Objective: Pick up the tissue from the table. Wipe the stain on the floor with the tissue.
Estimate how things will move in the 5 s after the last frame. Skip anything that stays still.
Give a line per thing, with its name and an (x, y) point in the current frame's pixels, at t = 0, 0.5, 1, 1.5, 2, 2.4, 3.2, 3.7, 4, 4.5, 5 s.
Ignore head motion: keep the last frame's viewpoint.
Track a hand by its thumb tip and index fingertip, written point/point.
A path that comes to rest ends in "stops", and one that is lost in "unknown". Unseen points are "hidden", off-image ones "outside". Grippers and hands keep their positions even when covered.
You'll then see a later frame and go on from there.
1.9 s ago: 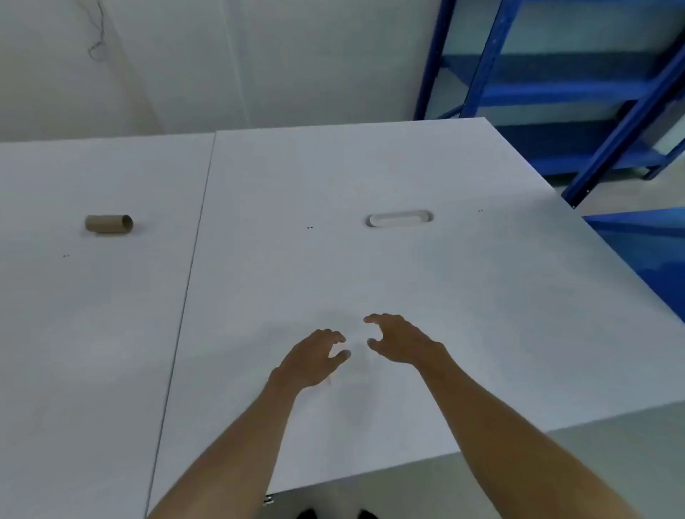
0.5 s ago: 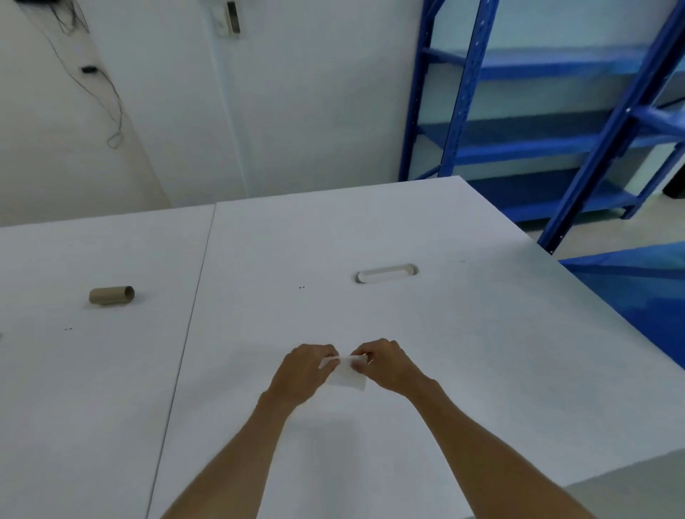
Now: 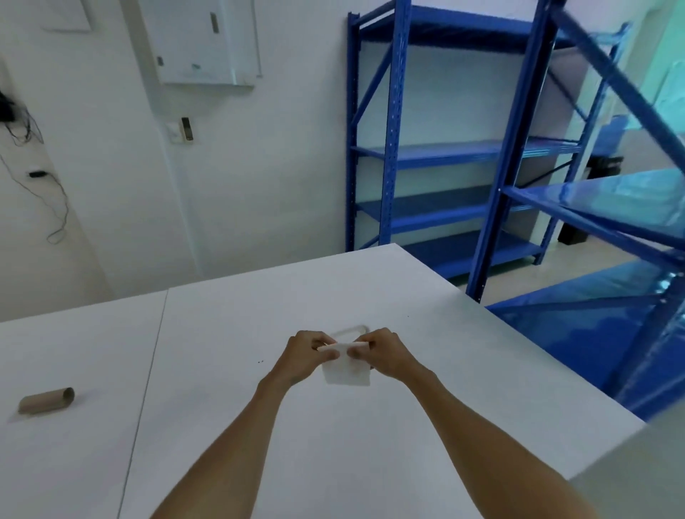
white tissue: (346, 366) (443, 406) outside outside outside outside outside outside outside outside outside
left hand: (339, 356)/(338, 351) (439, 389)/(441, 387) outside outside outside outside outside outside stops
right hand: (353, 352)/(357, 358) (456, 390)/(454, 396) outside outside outside outside outside outside outside outside outside

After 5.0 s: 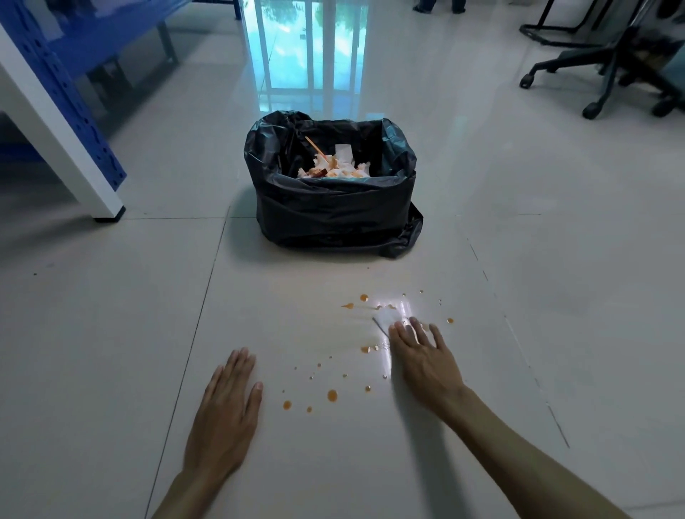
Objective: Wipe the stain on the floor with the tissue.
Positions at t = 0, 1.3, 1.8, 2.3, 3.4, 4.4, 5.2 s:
white tissue: (390, 319) (318, 343) (450, 342) (340, 343) (405, 357) (434, 343) (314, 300)
left hand: (256, 385)/(251, 352) (242, 394)/(250, 355) (243, 396)/(247, 356) (247, 399)/(246, 359) (248, 401)/(245, 361) (254, 400)/(247, 370) (288, 339)/(276, 311)
right hand: (416, 362)/(402, 339) (349, 381)/(332, 357) (464, 398)/(453, 366) (346, 402)/(344, 371) (413, 416)/(408, 381) (450, 397)/(439, 368) (326, 345)/(321, 329)

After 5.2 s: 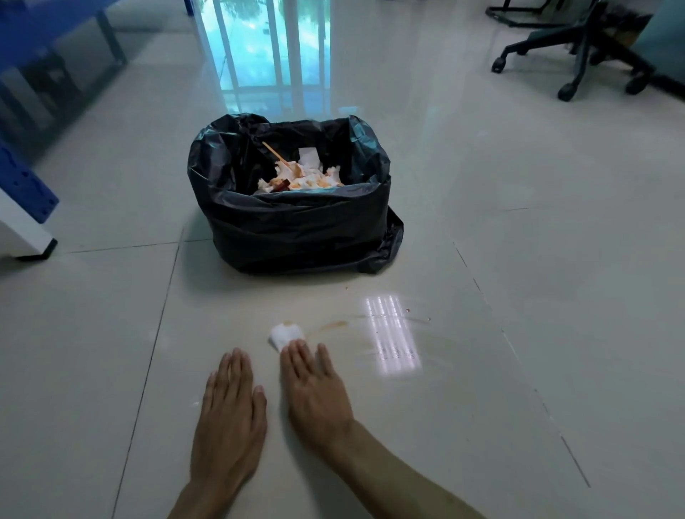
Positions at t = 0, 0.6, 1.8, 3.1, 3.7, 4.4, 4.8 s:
white tissue: (286, 336) (443, 316) (419, 326) (338, 395) (352, 422) (364, 324) (363, 329)
left hand: (256, 389)/(240, 355) (258, 392)/(239, 356) (250, 392)/(240, 355) (224, 450)/(219, 401) (222, 451)/(218, 405) (234, 416)/(227, 371) (231, 415)/(228, 372)
right hand: (302, 391)/(297, 367) (459, 366)/(455, 342) (416, 373)/(424, 338) (338, 462)/(343, 419) (378, 483)/(363, 439) (367, 365)/(364, 347) (385, 355)/(381, 355)

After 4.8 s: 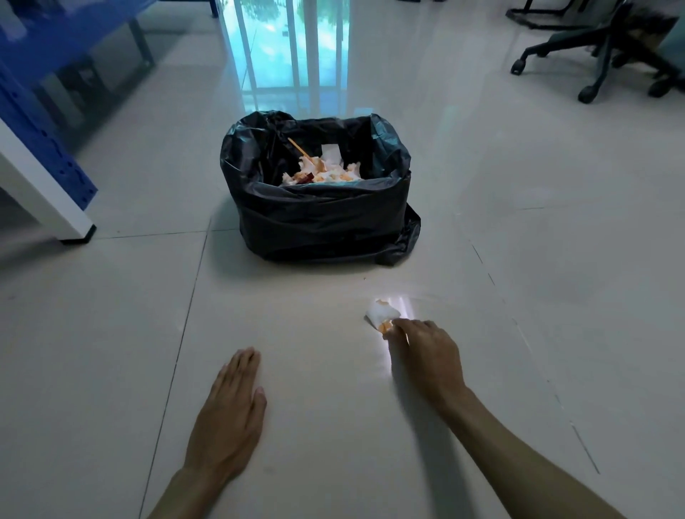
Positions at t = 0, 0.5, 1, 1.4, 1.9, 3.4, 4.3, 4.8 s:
left hand: (258, 389)/(254, 351) (258, 389)/(256, 352) (252, 389)/(257, 354) (252, 389)/(256, 352) (251, 387)/(256, 353) (245, 390)/(258, 361) (239, 415)/(254, 387) (246, 420)/(256, 388)
right hand: (403, 341)/(399, 341) (352, 334)/(370, 307) (273, 366)/(282, 331) (430, 320)/(446, 299) (267, 374)/(273, 339) (273, 397)/(294, 366) (247, 470)/(267, 409) (469, 386)/(482, 362)

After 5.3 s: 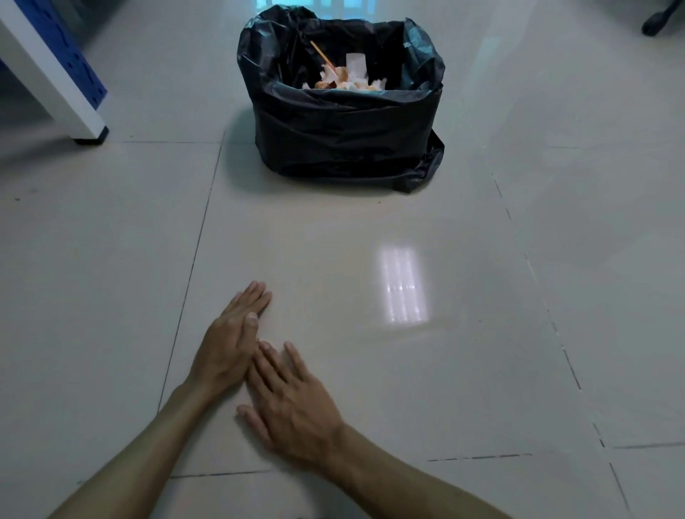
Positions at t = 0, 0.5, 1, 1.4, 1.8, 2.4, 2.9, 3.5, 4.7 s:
left hand: (251, 310)/(267, 290) (256, 313)/(268, 290) (254, 311)/(267, 290) (251, 304)/(270, 289) (279, 288)/(282, 271) (279, 264)/(278, 244) (280, 265)/(280, 239) (279, 269)/(281, 241) (320, 164)/(319, 130)
right hand: (243, 401)/(251, 354) (452, 322)/(467, 300) (303, 399)/(306, 366) (462, 330)/(475, 318) (309, 359)/(319, 322) (299, 271)/(320, 239) (395, 216)/(422, 204) (376, 255)/(389, 239) (376, 277)/(376, 273)

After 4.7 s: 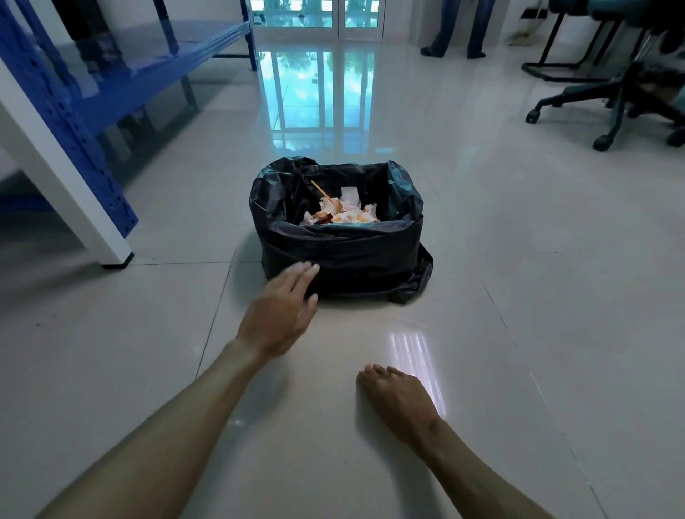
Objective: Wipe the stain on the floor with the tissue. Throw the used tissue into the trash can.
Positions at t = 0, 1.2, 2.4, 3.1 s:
trash can with black bag: (338, 229) (336, 259) (338, 292) (338, 275)
left hand: (315, 294)/(315, 263) (327, 280)/(316, 251) (322, 339)/(312, 287) (312, 288)/(305, 248)
right hand: (376, 397)/(375, 394) (368, 365)/(357, 352) (385, 284)/(383, 261) (396, 280)/(399, 245)

